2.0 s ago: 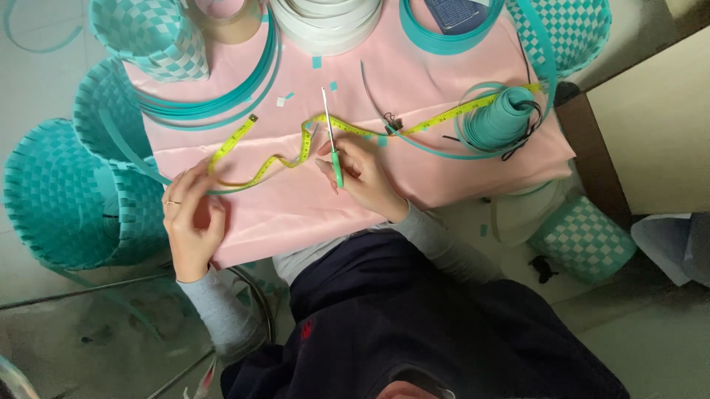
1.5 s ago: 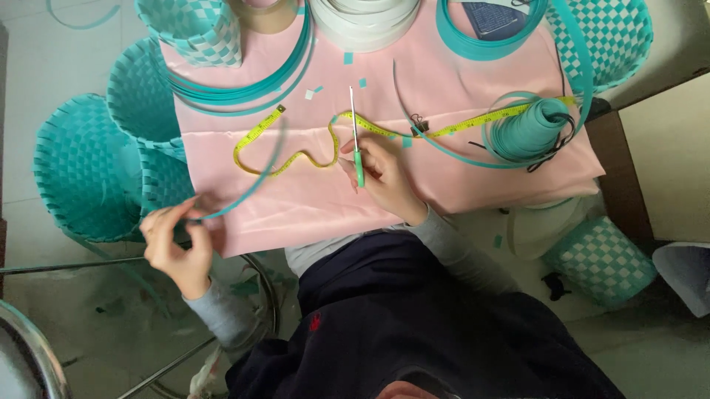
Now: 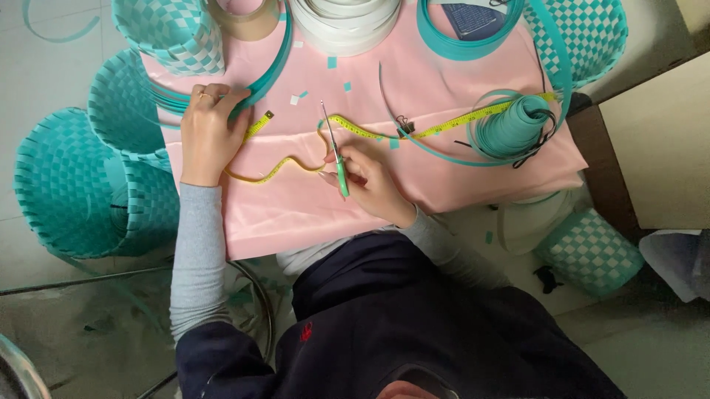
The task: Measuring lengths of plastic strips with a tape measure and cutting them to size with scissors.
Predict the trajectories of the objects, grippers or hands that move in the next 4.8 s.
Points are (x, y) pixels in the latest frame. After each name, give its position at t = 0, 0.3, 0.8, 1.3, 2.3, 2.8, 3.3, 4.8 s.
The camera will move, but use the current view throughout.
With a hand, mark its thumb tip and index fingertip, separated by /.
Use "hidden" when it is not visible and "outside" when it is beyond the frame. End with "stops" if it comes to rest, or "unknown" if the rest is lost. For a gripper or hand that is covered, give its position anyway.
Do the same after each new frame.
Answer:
green-handled scissors: (337, 158) (333, 160) (325, 164) (320, 169) (330, 174) (285, 176) (290, 174) (329, 187)
bundle of teal plastic strips: (251, 94) (246, 98) (250, 93) (250, 102) (261, 107) stops
left hand: (245, 112)/(246, 97) (251, 110)/(235, 75) (242, 105)/(248, 92) (229, 101)/(234, 87) (225, 160)/(205, 155) (482, 321)/(477, 313) (439, 306)/(425, 306) (322, 99)/(326, 94)
right hand: (326, 179)/(326, 159) (327, 182)/(325, 162) (324, 187)/(321, 161) (337, 187)/(333, 151) (352, 183)/(335, 156) (313, 179)/(291, 159) (316, 177)/(296, 160) outside/(525, 1)

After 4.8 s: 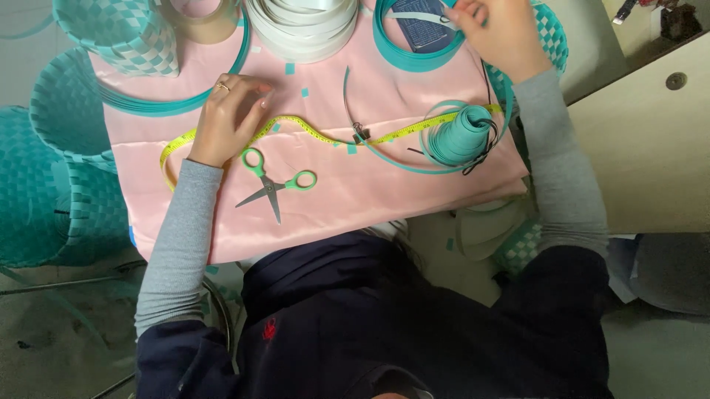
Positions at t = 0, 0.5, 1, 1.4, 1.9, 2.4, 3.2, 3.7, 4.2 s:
long teal plastic strip: (405, 167) (409, 166) (406, 183) (403, 167) (406, 176) (405, 174) (398, 60) (365, 50) (334, 76)
left hand: (262, 97)/(266, 92) (261, 97)/(265, 92) (262, 99)/(265, 93) (263, 100)/(267, 94) (267, 101)/(266, 94) (263, 101)/(267, 93) (341, 79)/(377, 38) (274, 54)/(268, 35) (175, 111)/(146, 105)
right hand: (448, 11)/(458, 13) (492, 35)/(492, 29) (477, 36)/outside (491, 21)/(488, 14) (440, 0)/(448, 5) (377, 44)/(394, 34) (387, 64)/(381, 57) (445, 72)/(443, 64) (521, 31)/(511, 40)

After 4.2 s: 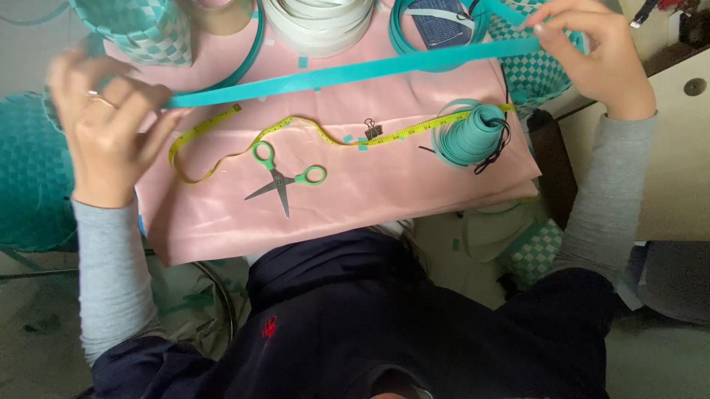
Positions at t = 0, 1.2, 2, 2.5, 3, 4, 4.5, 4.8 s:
long teal plastic strip: (349, 73) (322, 27) (263, 123) (263, 119) stops
left hand: (192, 104)/(164, 97) (202, 60)/(193, 68) (233, 82)/(224, 78) (234, 74)/(236, 100) (235, 77)/(229, 91) (234, 82)/(219, 85) (235, 81)/(217, 89) (236, 82)/(223, 90)
right hand: (543, 32)/(532, 40) (389, 5)/(393, 3) (277, 129)/(301, 122) (274, 129)/(295, 121) (274, 129)/(295, 121) (274, 130)/(294, 122) (274, 130)/(290, 116) (274, 122)/(250, 70)

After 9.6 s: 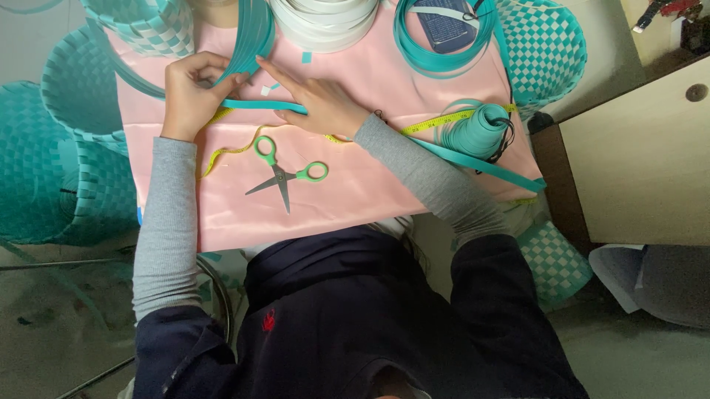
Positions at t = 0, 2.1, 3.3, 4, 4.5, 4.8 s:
yellow tape measure: (270, 125) (270, 125) (281, 87) (280, 89) (271, 79) (287, 59)
bundle of teal plastic strips: (244, 62) (169, 96) stops
long teal plastic strip: (272, 105) (310, 53) (253, 93) (250, 93) (247, 81) (279, 88)
left hand: (245, 75)/(237, 72) (241, 65)/(221, 75) (274, 111)/(264, 82) (255, 96)/(266, 84) (250, 87)/(251, 72) (256, 99)/(258, 80)

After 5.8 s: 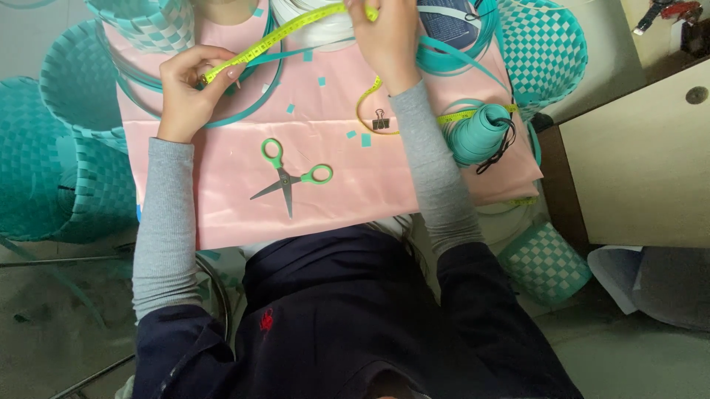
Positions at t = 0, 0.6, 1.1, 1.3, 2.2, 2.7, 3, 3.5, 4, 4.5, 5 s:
yellow tape measure: (283, 31) (255, 86) (264, 78) (267, 75) (277, 68) (265, 64) (267, 85) (266, 70) (265, 65) (258, 61) (243, 55)
long teal plastic strip: (291, 53) (361, 85) (383, 97) (387, 97) (316, 78) (278, 74) (381, 110) (372, 88) stops
left hand: (242, 67)/(236, 61) (262, 90)/(251, 84) (248, 78)/(231, 70) (237, 65)/(228, 55) (224, 57)/(211, 57) (218, 50)/(202, 36) (259, 76)/(245, 58) (234, 59)/(226, 53) (230, 52)/(219, 48) (212, 44)/(206, 43) (198, 34)/(195, 38)
right hand: (345, 1)/(372, 13) (266, 81)/(273, 85) (267, 81)/(278, 86) (265, 78)/(273, 81) (314, 56)/(321, 57) (302, 69)/(311, 45) (259, 88)/(273, 94) (260, 78)/(270, 81) (266, 67)/(272, 72) (264, 65)/(265, 58) (272, 59)/(272, 66)

